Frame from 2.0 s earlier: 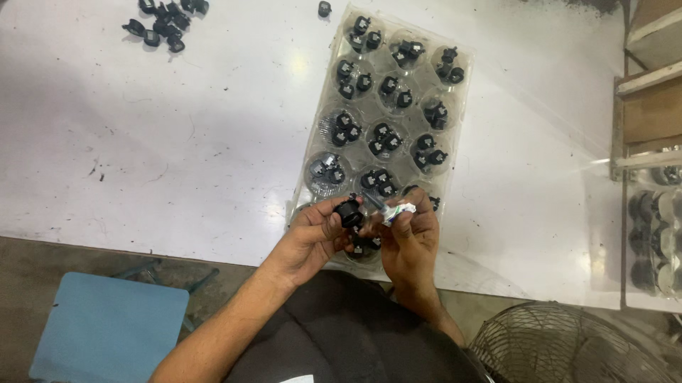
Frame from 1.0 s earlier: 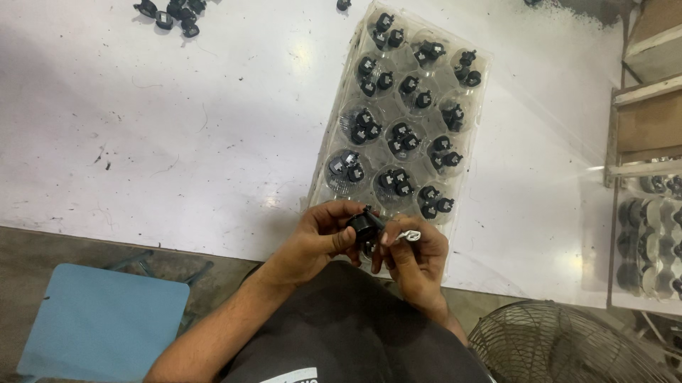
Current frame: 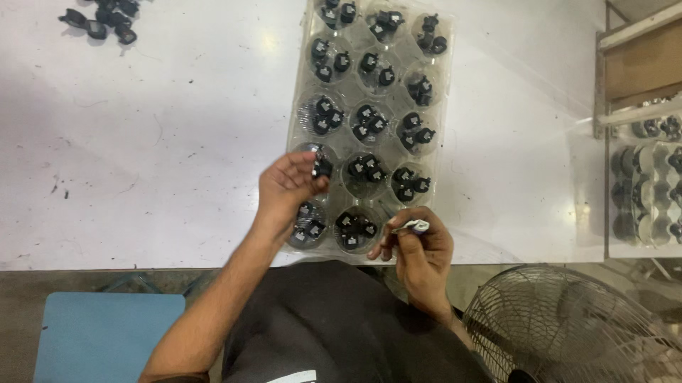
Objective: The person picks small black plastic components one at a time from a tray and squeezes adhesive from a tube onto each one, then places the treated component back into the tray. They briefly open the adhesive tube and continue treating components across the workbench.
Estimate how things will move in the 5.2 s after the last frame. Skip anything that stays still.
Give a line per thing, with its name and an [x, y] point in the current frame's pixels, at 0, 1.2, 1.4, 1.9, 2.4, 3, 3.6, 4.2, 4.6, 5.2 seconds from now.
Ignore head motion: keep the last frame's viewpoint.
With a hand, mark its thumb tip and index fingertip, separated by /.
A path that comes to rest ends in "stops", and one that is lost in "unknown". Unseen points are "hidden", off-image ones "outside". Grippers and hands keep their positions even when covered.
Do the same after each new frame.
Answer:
small black plastic component: [321, 167] [370, 81] [371, 72] [371, 72] [371, 72] hidden hidden hidden hidden hidden
crumpled adhesive tube: [411, 227] [504, 215] [504, 197] [275, 186] [122, 208] outside outside outside outside outside
left hand: [324, 183]/[318, 159] [388, 109]/[364, 100] [395, 109]/[383, 91] [261, 196]/[255, 181] [108, 217]/[93, 210] outside outside outside outside outside
right hand: [405, 229]/[394, 223] [498, 217]/[490, 208] [496, 208]/[497, 185] [280, 200]/[285, 169] [139, 225]/[129, 196] outside outside outside outside outside

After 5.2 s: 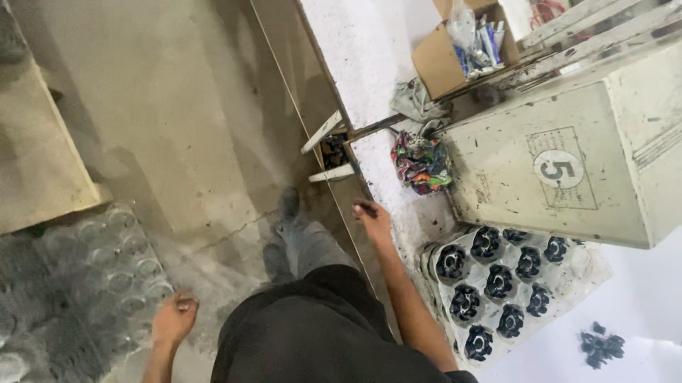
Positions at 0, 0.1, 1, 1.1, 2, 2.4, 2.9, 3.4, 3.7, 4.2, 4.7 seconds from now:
blue and white adhesive tube: hidden hidden hidden hidden [477, 40] [388, 103] [390, 52] [381, 19] stops
left hand: [204, 289]/[195, 274] [220, 254]/[210, 240] [285, 81]/[290, 69] [295, 64]/[300, 54] outside [376, 74]/[389, 78] [385, 53]/[400, 31] [417, 56]/[432, 48] [412, 55]/[426, 49] [408, 52]/[421, 45] [395, 74]/[394, 84]
right hand: [351, 198]/[351, 191] [381, 173]/[379, 164] [473, 30]/[481, 26] [476, 32]/[482, 28] [512, 44]/[515, 47] [398, 87]/[416, 90] [446, 50]/[454, 46] [442, 69]/[447, 69] [443, 57]/[451, 63] [443, 70]/[448, 57] [396, 86]/[399, 96]

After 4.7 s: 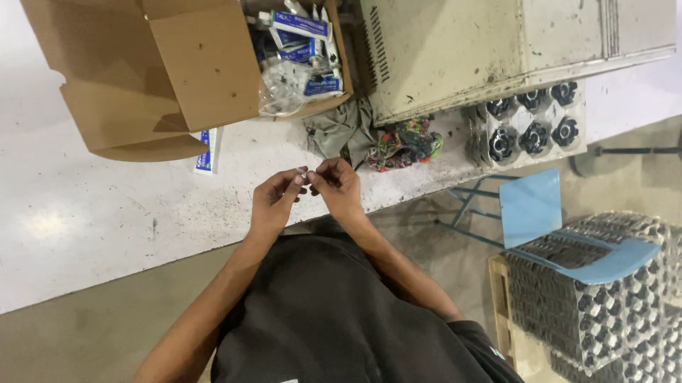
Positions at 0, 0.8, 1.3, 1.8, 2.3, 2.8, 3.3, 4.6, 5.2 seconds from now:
pointed plastic nozzle: [306, 176] [300, 226] [296, 233] [296, 214] [292, 199] [288, 200] [291, 199] [291, 198] hidden
multicolored rag: [404, 146] [443, 158] [400, 100] [363, 49] stops
small cutting blade: hidden hidden [400, 145] [394, 144] [325, 189] [312, 197] [305, 200] [302, 199] [304, 148]
left hand: [300, 176]/[304, 170] [296, 224]/[293, 223] [300, 235]/[293, 230] [305, 209]/[298, 203] [293, 196]/[290, 194] [292, 195]/[289, 197] [290, 194]/[287, 199] [289, 195]/[286, 199] [220, 154]/[190, 152]
right hand: [309, 171]/[317, 166] [490, 134]/[500, 125] unknown

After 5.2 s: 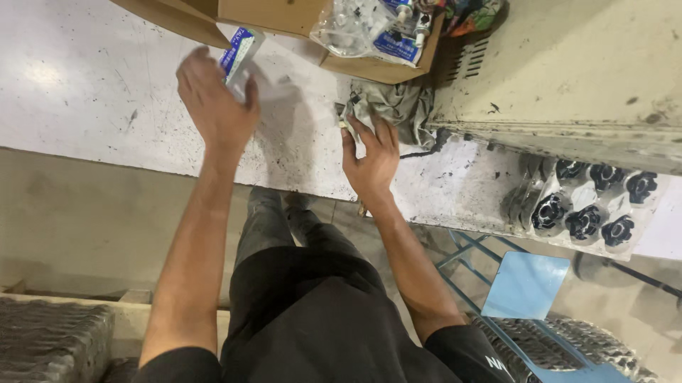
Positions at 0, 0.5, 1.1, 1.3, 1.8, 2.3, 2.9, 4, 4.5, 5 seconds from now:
blue and white adhesive tube: [237, 54] [330, 200] [328, 308] [309, 359] [272, 356] [339, 345] [390, 372] outside [645, 311] outside
pointed plastic nozzle: hidden hidden [295, 303] [272, 359] hidden hidden [381, 315] [588, 374] [681, 301] outside
left hand: [248, 74]/[214, 52] [323, 221]/[305, 212] [288, 292]/[296, 289] [271, 347]/[272, 342] [254, 350]/[261, 351] [311, 232]/[312, 240] [385, 317]/[386, 313] [592, 382]/[588, 377] [673, 301]/outside outside
right hand: [345, 134]/[348, 120] [326, 196]/[320, 190] [317, 292]/[306, 294] [302, 327]/[287, 350] [263, 365]/[274, 351] [333, 343]/[342, 337] [381, 371]/[397, 358] outside [663, 316]/[644, 303] outside

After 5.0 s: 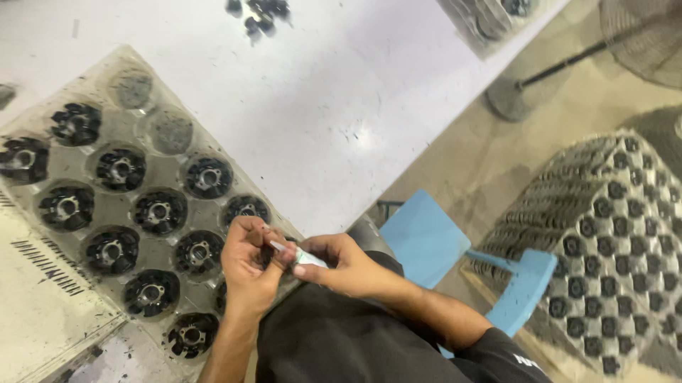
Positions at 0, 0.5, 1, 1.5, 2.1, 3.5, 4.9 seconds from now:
blue and white adhesive tube: [308, 259] [368, 137] [400, 78] [497, 26] outside outside outside
pointed plastic nozzle: [279, 247] [333, 139] [359, 97] [473, 21] outside outside outside
left hand: [295, 247]/[266, 229] [341, 141]/[311, 140] [374, 88]/[340, 89] [481, 17]/[448, 7] outside outside outside
right hand: [300, 269]/[294, 253] [368, 149]/[360, 142] [408, 77]/[410, 62] [492, 43]/[477, 37] outside outside outside

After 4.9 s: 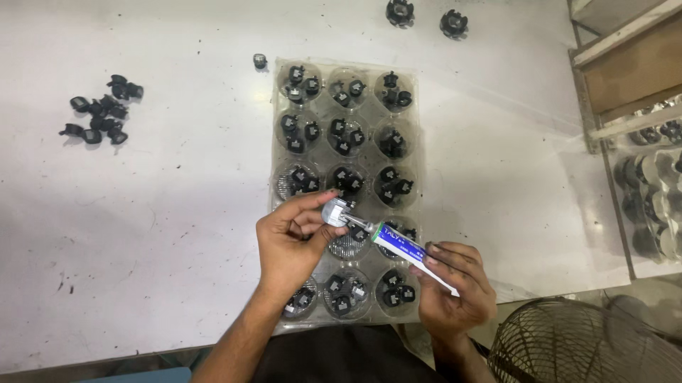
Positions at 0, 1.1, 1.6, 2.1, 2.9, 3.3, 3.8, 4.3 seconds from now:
blue and white adhesive tube: [410, 253] [404, 276] [408, 279] [407, 278] [408, 274] [407, 271] [471, 235] [466, 242]
pointed plastic nozzle: [357, 221] [353, 249] [355, 250] [357, 249] [357, 244] [356, 240] [435, 207] [442, 216]
small black plastic component: [336, 212] [330, 239] [331, 239] [330, 236] [342, 250] [340, 246] [325, 106] [332, 84]
left hand: [338, 224]/[333, 194] [331, 256]/[328, 218] [332, 255]/[327, 219] [335, 252]/[327, 216] [335, 260]/[345, 231] [331, 254]/[347, 231] [331, 120]/[321, 98] [325, 91]/[327, 79]
right hand: [413, 261]/[429, 260] [420, 285]/[424, 300] [424, 285]/[425, 303] [422, 282]/[427, 302] [425, 277]/[428, 295] [425, 273]/[425, 288] [483, 247]/[489, 245] [479, 248]/[480, 242]

